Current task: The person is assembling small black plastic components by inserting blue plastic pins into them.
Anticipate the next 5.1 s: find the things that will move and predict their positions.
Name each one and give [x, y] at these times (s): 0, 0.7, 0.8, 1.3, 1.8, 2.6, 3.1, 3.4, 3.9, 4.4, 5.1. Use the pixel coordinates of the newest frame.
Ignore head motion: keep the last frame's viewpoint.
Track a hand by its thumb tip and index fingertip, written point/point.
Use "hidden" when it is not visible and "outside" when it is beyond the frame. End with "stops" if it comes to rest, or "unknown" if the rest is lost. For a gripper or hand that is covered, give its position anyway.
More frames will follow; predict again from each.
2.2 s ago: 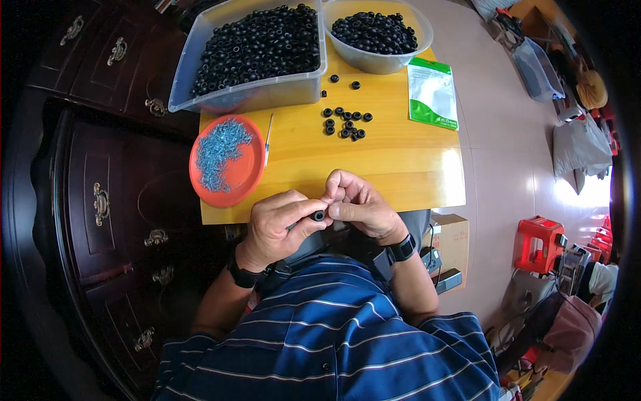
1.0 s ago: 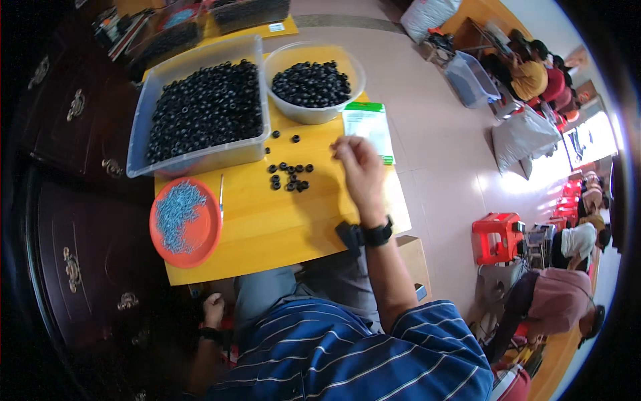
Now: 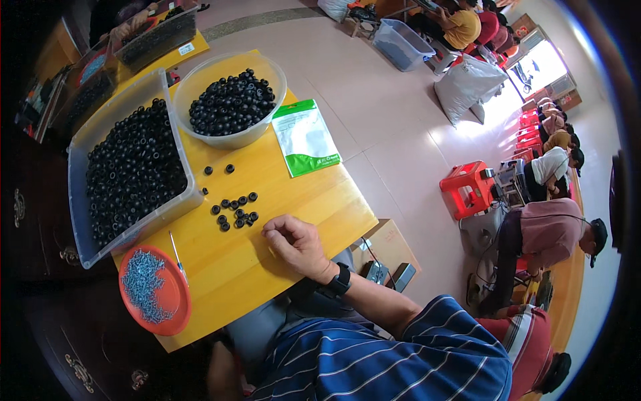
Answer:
right hand: [270, 234]/[268, 231] [268, 236]/[265, 233] [268, 237]/[266, 234] [267, 236]/[265, 234] [267, 238]/[265, 235] [268, 238]/[266, 236] [267, 237]/[264, 234] [268, 237]/[266, 235] [274, 232]/[272, 232] [277, 232]/[275, 230] [265, 211]/[262, 200]

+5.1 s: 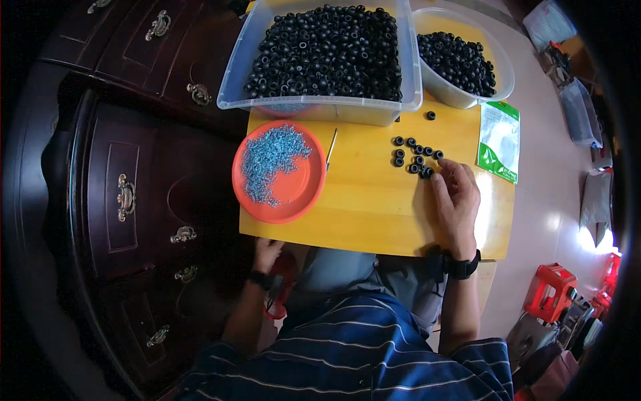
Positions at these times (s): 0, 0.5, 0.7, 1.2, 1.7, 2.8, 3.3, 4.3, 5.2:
black plastic bead: [429, 171] [429, 171] [426, 168] [437, 173] [433, 204] [396, 225] [389, 229] [412, 236] [430, 228]
small black plastic plug: [424, 168] [424, 168] [424, 168] [424, 168] [424, 168] [424, 168] [424, 168] [424, 168] [411, 168]
small blue pin: hidden hidden hidden hidden hidden [371, 229] [390, 232] hidden hidden
right hand: [439, 176]/[443, 165] [435, 173]/[437, 168] [430, 174]/[434, 167] [431, 178]/[441, 170] [425, 205]/[431, 190] [391, 230]/[393, 216] [382, 234]/[385, 220] [419, 227]/[402, 226] [435, 228]/[425, 214]

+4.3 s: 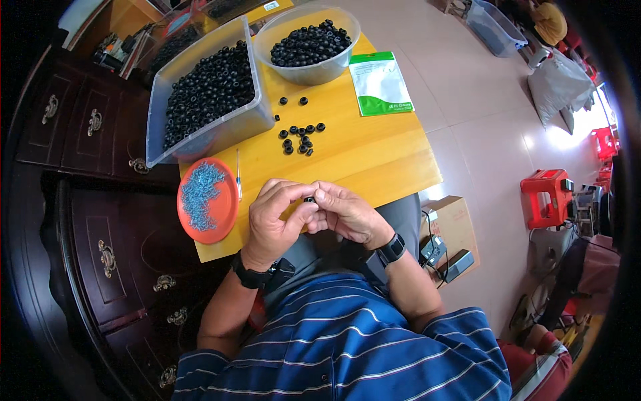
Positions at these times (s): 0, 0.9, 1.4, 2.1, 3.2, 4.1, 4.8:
black plastic bead: [309, 200] [328, 188] [325, 189] [309, 210] [305, 209] [308, 205] [310, 215]
small black plastic plug: [309, 145] [307, 151] [304, 186] [297, 211] [299, 212] hidden hidden
left hand: [310, 204]/[311, 188] [309, 157]/[302, 151] [302, 189]/[298, 184] [296, 217]/[292, 212] [297, 216]/[293, 211] [300, 212]/[296, 207] [309, 228]/[312, 201]
right hand: [318, 191]/[307, 199] [337, 186]/[324, 179] [334, 189]/[322, 181] [312, 214]/[310, 203] [314, 205]/[306, 201] [316, 201]/[308, 196] [316, 207]/[303, 208]

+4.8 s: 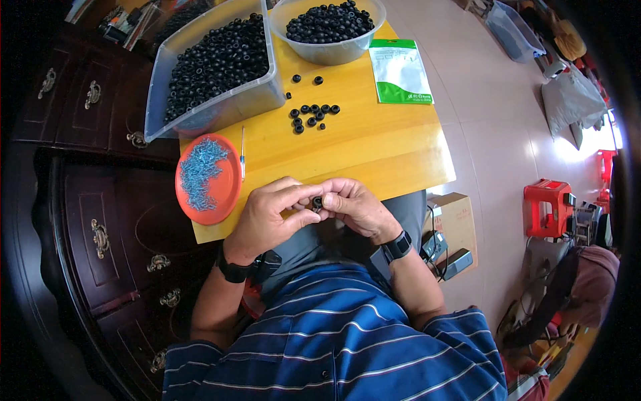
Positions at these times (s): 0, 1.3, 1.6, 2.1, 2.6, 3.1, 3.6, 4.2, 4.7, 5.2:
black plastic bead: [317, 203] [323, 204] [322, 202] [324, 204] [324, 208] [320, 218] hidden hidden hidden hidden
black plastic bead: [335, 109] [335, 109] [335, 109] [335, 109] [335, 109] [335, 109] [335, 109] [335, 109] [337, 110] [322, 164]
left hand: [316, 217]/[322, 188] [322, 211]/[324, 193] [324, 211]/[325, 192] [325, 212]/[328, 194] [325, 216]/[325, 198] [325, 232]/[321, 208] [269, 239]/[266, 236] [217, 202]/[215, 197] [224, 194]/[220, 195] [224, 188]/[221, 189]
right hand: [325, 195]/[310, 194] [332, 200]/[315, 200] [330, 199]/[315, 199] [333, 197]/[317, 201] [332, 202]/[316, 206] [324, 215]/[314, 218] [336, 54]/[340, 23] [352, 113]/[350, 99] [345, 111]/[347, 101] [341, 154]/[337, 148]

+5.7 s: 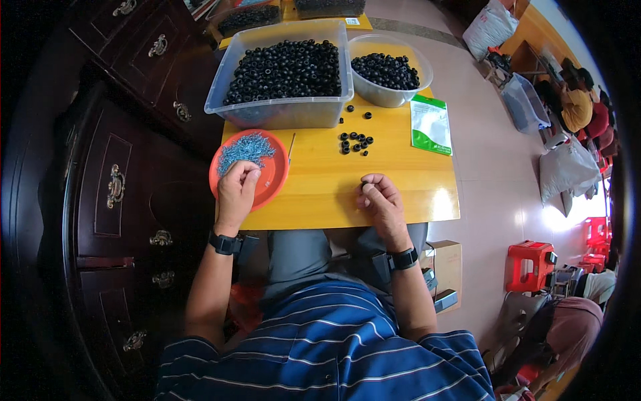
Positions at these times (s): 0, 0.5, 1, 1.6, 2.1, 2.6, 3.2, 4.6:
black plastic bead: [364, 185] [348, 195] [336, 206] [342, 209] [346, 207] [358, 204] [388, 189] [345, 209]
small black plastic plug: [365, 153] [365, 153] [365, 153] [365, 153] [365, 153] [365, 153] [362, 154] [331, 207]
small blue pin: [259, 168] [279, 184] [325, 205] hidden hidden hidden hidden hidden
left hand: [256, 170]/[255, 169] [271, 182]/[275, 181] [318, 204]/[319, 200] [331, 209]/[338, 199] [334, 214]/[345, 197] [345, 211]/[350, 199] [358, 161]/[362, 149] [324, 211]/[328, 203]
right hand: [368, 185]/[364, 180] [357, 192]/[348, 185] [345, 207]/[330, 199] [343, 212]/[331, 203] [346, 209]/[334, 200] [358, 202]/[338, 206] [382, 196]/[371, 190] [346, 209]/[334, 204]

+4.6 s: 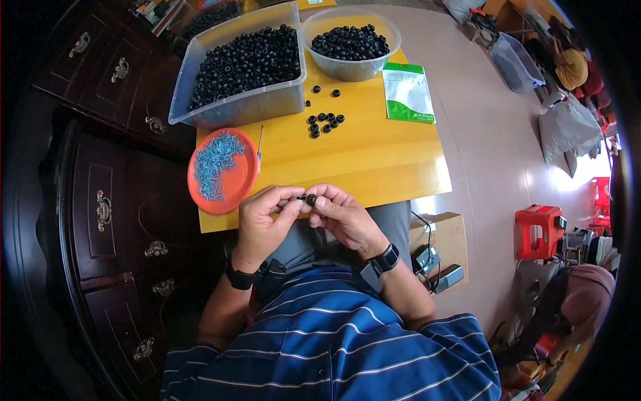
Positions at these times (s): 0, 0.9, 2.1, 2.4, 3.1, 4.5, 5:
black plastic bead: [311, 199] [307, 201] [307, 201] [307, 203] [310, 215] [305, 210] [305, 188]
left hand: [297, 203]/[300, 193] [298, 208]/[295, 200] [300, 209]/[298, 201] [300, 209]/[298, 202] [307, 228]/[310, 206] [308, 219]/[307, 202] [306, 196]/[309, 187]
right hand: [321, 198]/[308, 194] [312, 204]/[308, 191] [317, 197]/[306, 191] [316, 199]/[305, 193] [319, 209]/[317, 203] [313, 202]/[315, 202] [316, 184]/[316, 185]

